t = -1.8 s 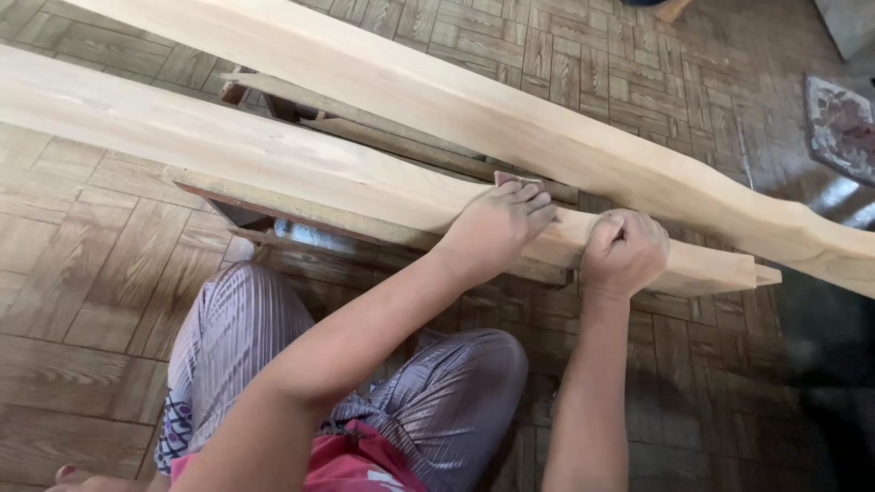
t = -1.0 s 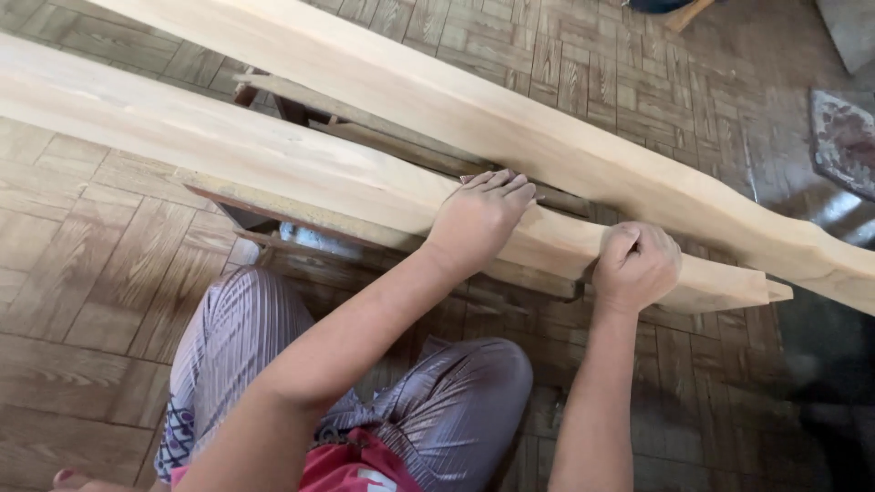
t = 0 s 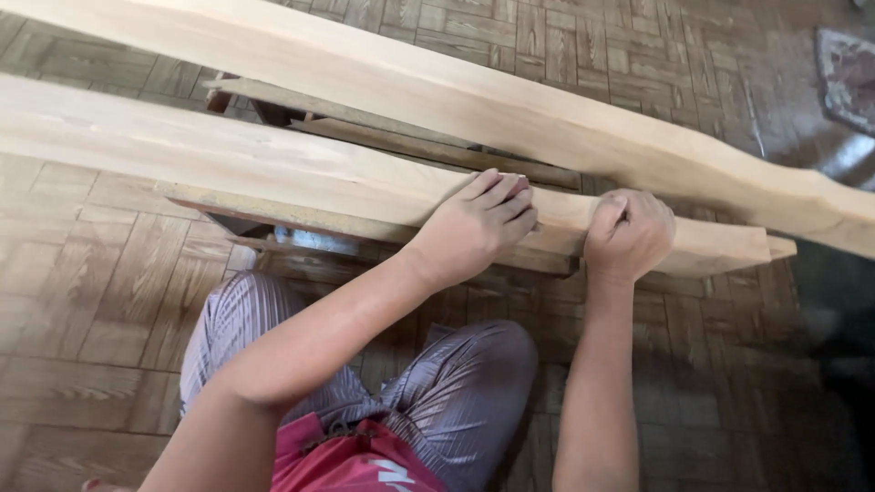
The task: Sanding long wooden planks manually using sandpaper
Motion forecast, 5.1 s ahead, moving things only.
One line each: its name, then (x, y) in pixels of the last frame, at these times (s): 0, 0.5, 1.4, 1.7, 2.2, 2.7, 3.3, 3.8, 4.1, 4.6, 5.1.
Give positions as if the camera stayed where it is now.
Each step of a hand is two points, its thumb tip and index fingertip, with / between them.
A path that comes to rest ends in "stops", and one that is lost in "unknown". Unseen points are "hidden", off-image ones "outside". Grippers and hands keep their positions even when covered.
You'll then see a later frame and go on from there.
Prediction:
folded reddish sandpaper: (514, 193) (487, 201) (517, 183) (521, 188) (465, 203) (472, 172) (484, 173) (477, 228) (496, 198) (487, 198) (494, 192)
left hand: (528, 217)/(536, 210) (506, 237)/(521, 226) (525, 214)/(545, 208) (526, 226)/(541, 221) (476, 226)/(483, 212) (491, 189)/(504, 184) (503, 192)/(513, 188) (488, 263)/(501, 241) (507, 227)/(520, 215) (507, 237)/(506, 233) (500, 173)/(495, 167)

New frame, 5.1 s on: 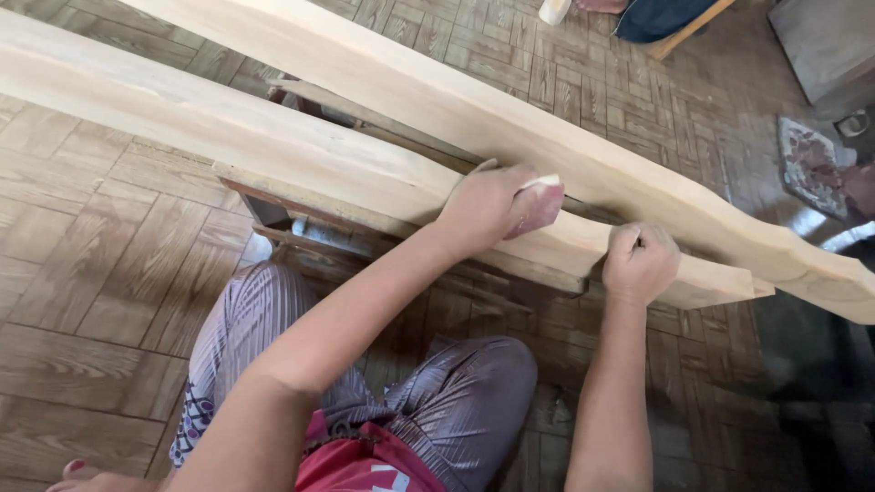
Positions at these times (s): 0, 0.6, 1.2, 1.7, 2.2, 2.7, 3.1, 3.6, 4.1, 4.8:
folded reddish sandpaper: (536, 206) (538, 214) (566, 215) (544, 223) (547, 202) (547, 208) (545, 230) (531, 225) stops
left hand: (547, 190)/(537, 186) (526, 212)/(522, 197) (550, 172)/(537, 168) (516, 182)/(499, 177) (494, 185)/(471, 198) stops
right hand: (633, 228)/(626, 245) (532, 216)/(543, 205) (561, 223)/(565, 212) (531, 221)/(535, 209) (542, 200)/(545, 185) (544, 203)/(542, 192) (538, 225)/(536, 211) (526, 225)/(526, 212) (527, 229)/(525, 215) (529, 238)/(525, 221)

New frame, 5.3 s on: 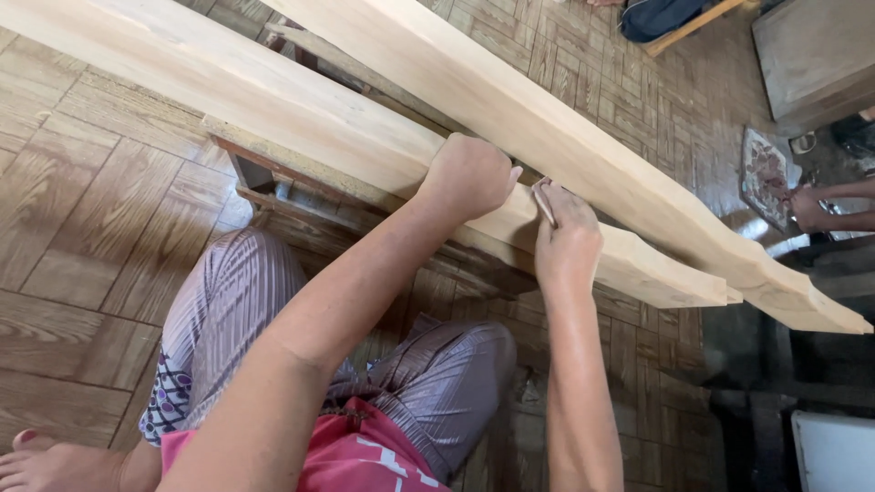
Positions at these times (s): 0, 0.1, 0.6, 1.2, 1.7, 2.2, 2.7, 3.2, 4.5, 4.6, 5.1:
folded reddish sandpaper: (544, 200) (539, 217) (578, 260) (576, 218) (561, 229) (566, 241) (597, 238) (600, 240) (641, 262) (669, 277) (715, 286)
left hand: (508, 171)/(486, 185) (509, 172)/(487, 184) (511, 163)/(492, 172) (511, 176)/(485, 184) (511, 178)/(486, 188) (509, 178)/(483, 190) (509, 178)/(483, 191) (510, 179)/(481, 190) (513, 180)/(478, 191) (514, 178)/(477, 191) (514, 175)/(471, 195)
right hand: (546, 204)/(543, 189) (542, 224)/(541, 203) (577, 262)/(577, 245) (574, 213)/(571, 201) (557, 239)/(556, 225) (561, 246)/(560, 233) (595, 232)/(594, 222) (603, 249)/(603, 238) (642, 268)/(643, 255) (670, 280)/(670, 268) (720, 281)/(719, 269)

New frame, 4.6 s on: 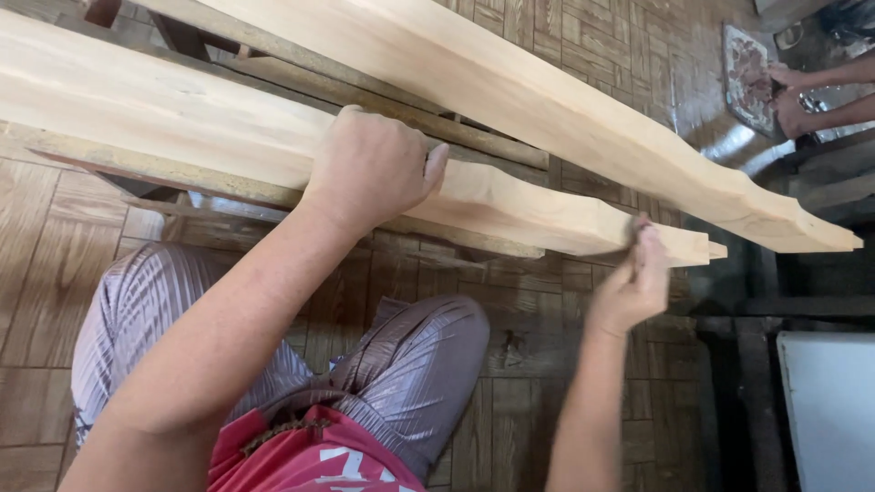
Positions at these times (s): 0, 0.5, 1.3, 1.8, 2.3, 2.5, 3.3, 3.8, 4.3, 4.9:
folded reddish sandpaper: (640, 239) (694, 242) (612, 197) (698, 215) (620, 203) (605, 209) (567, 228) (542, 136) (464, 135) (442, 138)
left hand: (440, 150)/(401, 169) (441, 144)/(395, 175) (434, 152)/(400, 169) (445, 146)/(392, 173) (436, 150)/(398, 168) (435, 151)/(398, 169) (447, 147)/(399, 170) (468, 165)/(442, 126) (453, 128)/(432, 129) (446, 121)/(414, 129)
right hand: (642, 243)/(641, 229) (699, 237)/(697, 222) (609, 193)/(595, 188) (699, 214)/(694, 215) (618, 201)/(614, 189) (602, 212)/(597, 192) (571, 237)/(566, 222) (551, 137)/(543, 122) (516, 162)/(492, 136) (613, 198)/(590, 181)

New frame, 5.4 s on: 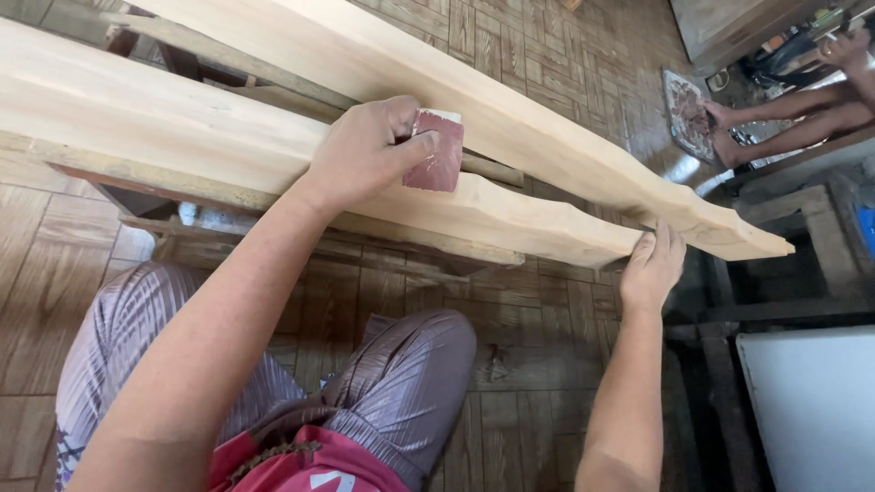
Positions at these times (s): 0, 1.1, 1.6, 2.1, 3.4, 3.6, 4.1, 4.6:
folded reddish sandpaper: (433, 150) (441, 155) (429, 151) (448, 128) (436, 133) (366, 98) (288, 136) (449, 192)
left hand: (437, 136)/(404, 144) (439, 144)/(402, 154) (434, 128)/(430, 142) (428, 128)/(407, 132) (419, 126)/(401, 135) (359, 101)/(333, 123) (306, 160)/(308, 139) (463, 221)/(478, 205)
right hand: (650, 237)/(659, 217) (502, 222)/(517, 197) (430, 223)/(442, 183) (521, 204)/(513, 189) (584, 208)/(578, 226) (574, 196)/(563, 224) (555, 202)/(563, 220) (581, 220)/(567, 232)

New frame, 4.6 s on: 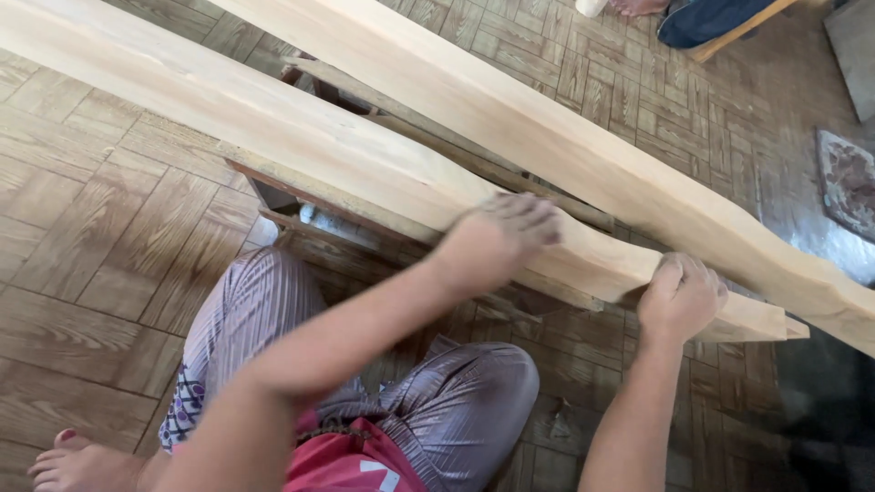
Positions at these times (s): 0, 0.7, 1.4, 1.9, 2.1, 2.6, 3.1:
folded reddish sandpaper: (528, 219) (193, 65) (255, 85) (449, 158) (504, 192) (203, 36) (523, 202)
left hand: (537, 249)/(555, 235) (212, 79)/(210, 64) (235, 105)/(266, 93) (415, 203)/(472, 189) (485, 218)/(515, 209) (215, 33)/(207, 68) (537, 236)/(548, 218)
right hand: (675, 272)/(657, 284) (681, 277)/(655, 282) (687, 271)/(670, 281) (688, 271)/(671, 292) (684, 268)/(672, 269) (680, 269)/(666, 272) (679, 267)/(660, 266)

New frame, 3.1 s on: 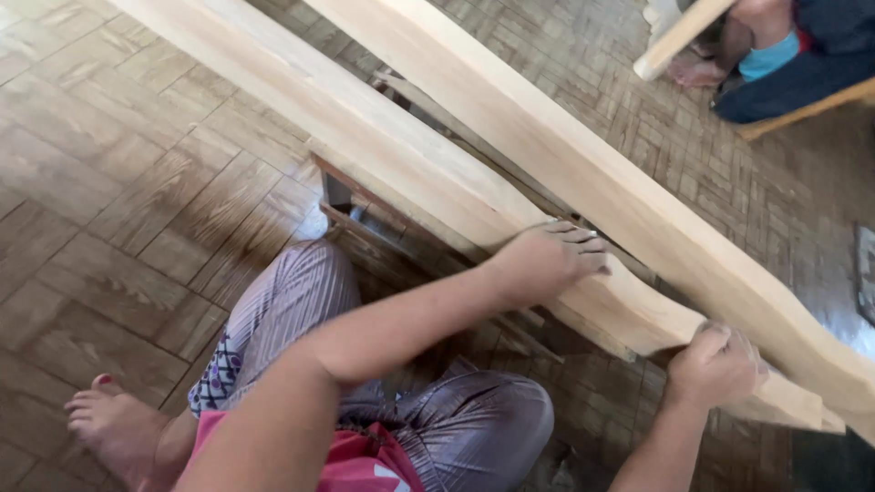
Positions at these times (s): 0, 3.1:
folded reddish sandpaper: (585, 243) (452, 149)
left hand: (593, 278)/(606, 262) (471, 166)/(480, 158)

